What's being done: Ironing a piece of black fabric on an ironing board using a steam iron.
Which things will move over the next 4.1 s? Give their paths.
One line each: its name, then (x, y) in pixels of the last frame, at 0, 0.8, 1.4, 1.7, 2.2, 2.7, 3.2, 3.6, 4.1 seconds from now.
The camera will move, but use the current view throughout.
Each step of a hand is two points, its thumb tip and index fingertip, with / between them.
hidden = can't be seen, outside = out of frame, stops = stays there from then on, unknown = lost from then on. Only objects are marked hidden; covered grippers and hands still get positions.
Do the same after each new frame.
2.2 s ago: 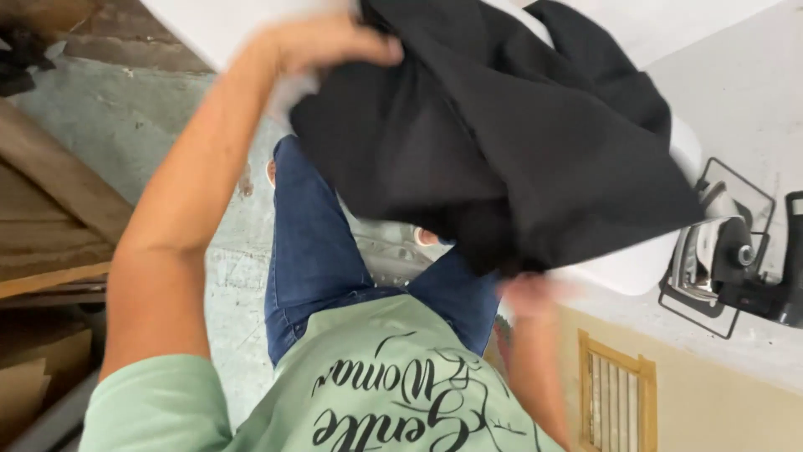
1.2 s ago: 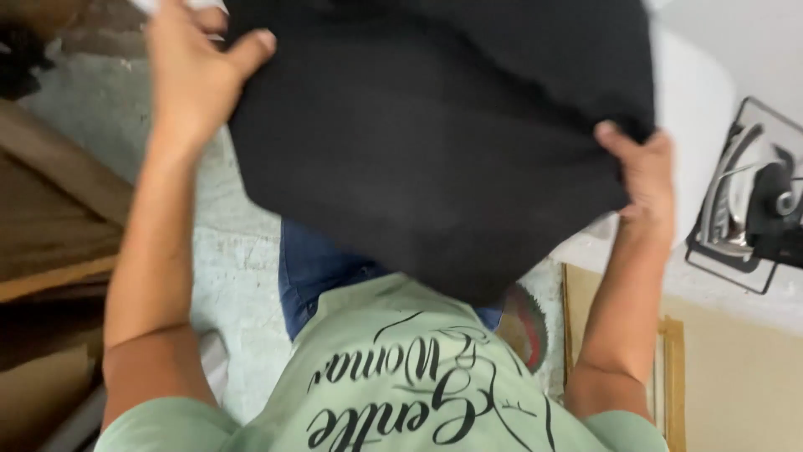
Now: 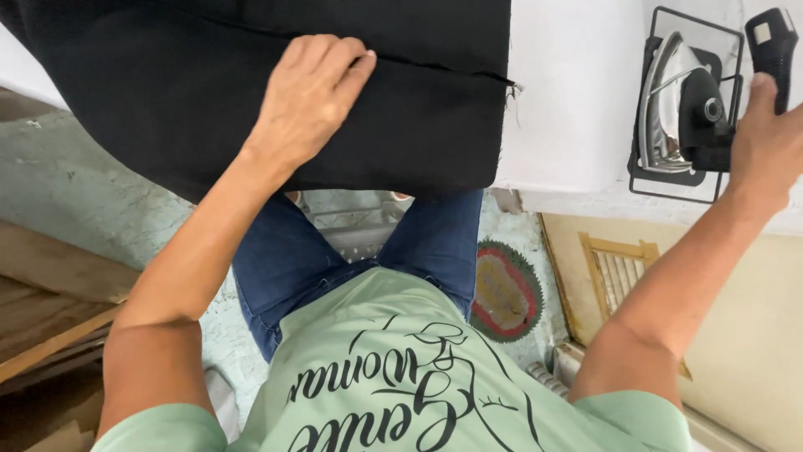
black fabric: (263, 75) (296, 71) stops
chrome and black steam iron: (700, 107) (733, 81) (686, 67) (591, 85) (529, 72) (508, 69) (477, 61) (445, 59) (446, 76)
left hand: (357, 62)/(367, 54) (469, 87)/(493, 73) (458, 103)/(474, 89) (459, 97)/(465, 83) (407, 80)/(414, 77) (369, 71)/(370, 66) (330, 65)/(334, 55) (274, 44)/(274, 34) (248, 40)/(262, 27)

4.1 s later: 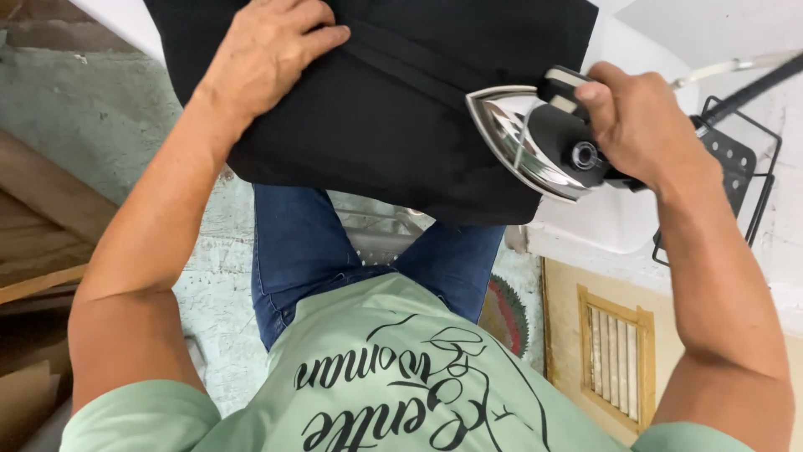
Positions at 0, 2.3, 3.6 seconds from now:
black fabric: (376, 85) (384, 94) (349, 86)
chrome and black steam iron: (558, 141) (562, 186) (512, 117)
left hand: (331, 40)/(347, 33) (299, 30)/(337, 12) (272, 15)/(304, 17)
right hand: (580, 82)/(602, 115) (592, 99)/(618, 160) (539, 73)/(544, 61)

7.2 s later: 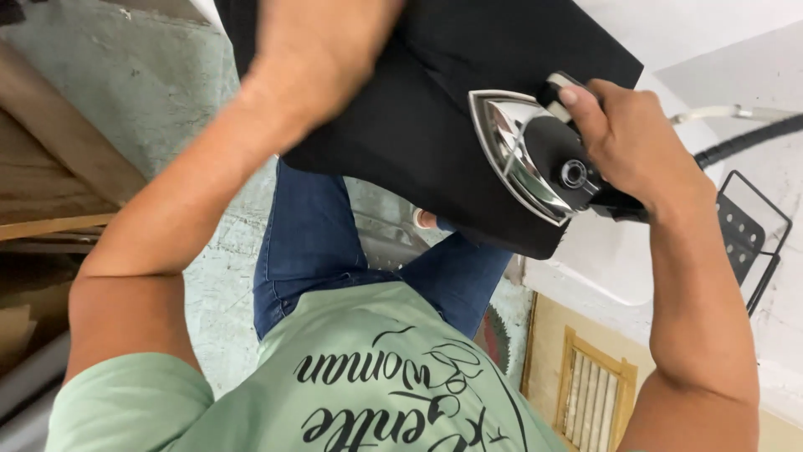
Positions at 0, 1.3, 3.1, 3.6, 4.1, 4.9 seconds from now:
black fabric: (427, 94) (427, 94) (411, 110) hidden hidden (416, 90)
chrome and black steam iron: (552, 153) (537, 138) (463, 87) (465, 80) (455, 77) (498, 111)
left hand: (391, 24)/(385, 43) (420, 92)/(440, 87) outside unknown
right hand: (565, 85)/(600, 134) (524, 103)/(579, 111) outside/(501, 40) outside/(496, 35) outside/(489, 30) (495, 21)/(538, 72)

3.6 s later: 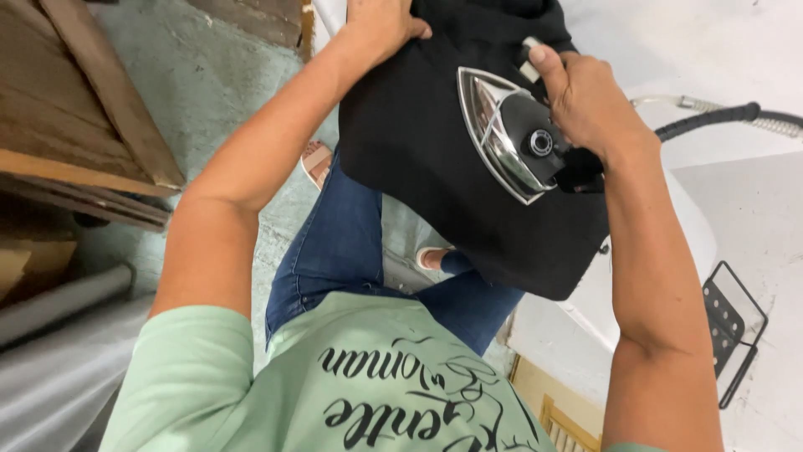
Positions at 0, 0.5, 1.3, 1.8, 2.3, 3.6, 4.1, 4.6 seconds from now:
black fabric: hidden hidden (465, 136) hidden hidden (469, 137) (476, 139) (483, 146)
chrome and black steam iron: (524, 132) (518, 126) (543, 163) (568, 187) (538, 176) (508, 127) (503, 123) (476, 87)
right hand: (537, 45)/(556, 103) (526, 38)/(553, 98) (558, 93)/(581, 140) (594, 131)/(621, 178) (551, 110)/(570, 160) (514, 45)/(537, 105) (504, 33)/(531, 95) outside/(509, 54)

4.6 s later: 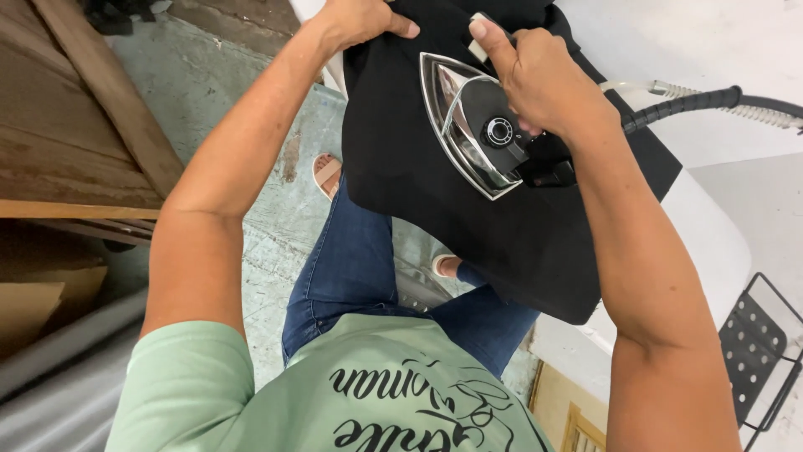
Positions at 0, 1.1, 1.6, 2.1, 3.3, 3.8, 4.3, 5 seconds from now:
chrome and black steam iron: (483, 119) (459, 89) (449, 75) (449, 80) (445, 88) (451, 93) (496, 143) (484, 119)
left hand: (416, 28)/outside (403, 5)/outside outside unknown
right hand: (474, 16)/(516, 84) (434, 2)/(490, 52) outside/(485, 49) outside/(486, 43) outside/(470, 40) outside/(476, 54) (476, 57)/(517, 107) (469, 31)/(513, 83)

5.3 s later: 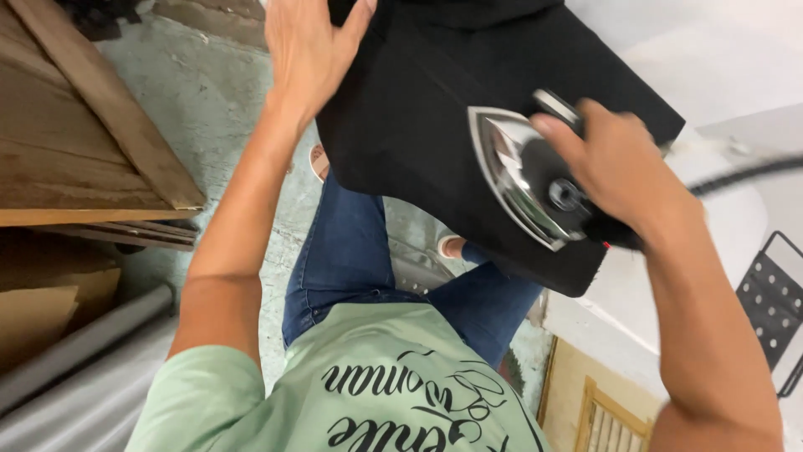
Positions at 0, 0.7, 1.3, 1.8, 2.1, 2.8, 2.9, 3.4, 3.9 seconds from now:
chrome and black steam iron: (546, 178) (570, 182) (583, 165) (574, 106) (544, 93) (505, 93) (513, 100) (504, 104) (499, 106)
right hand: (540, 118)/(585, 147) (574, 136)/(617, 166) (582, 134)/(626, 129) (569, 109)/(620, 78) (538, 93)/(591, 65) (488, 55)/(543, 39) (497, 64)/(550, 51) (500, 52)/(544, 63) (495, 33)/(541, 64)

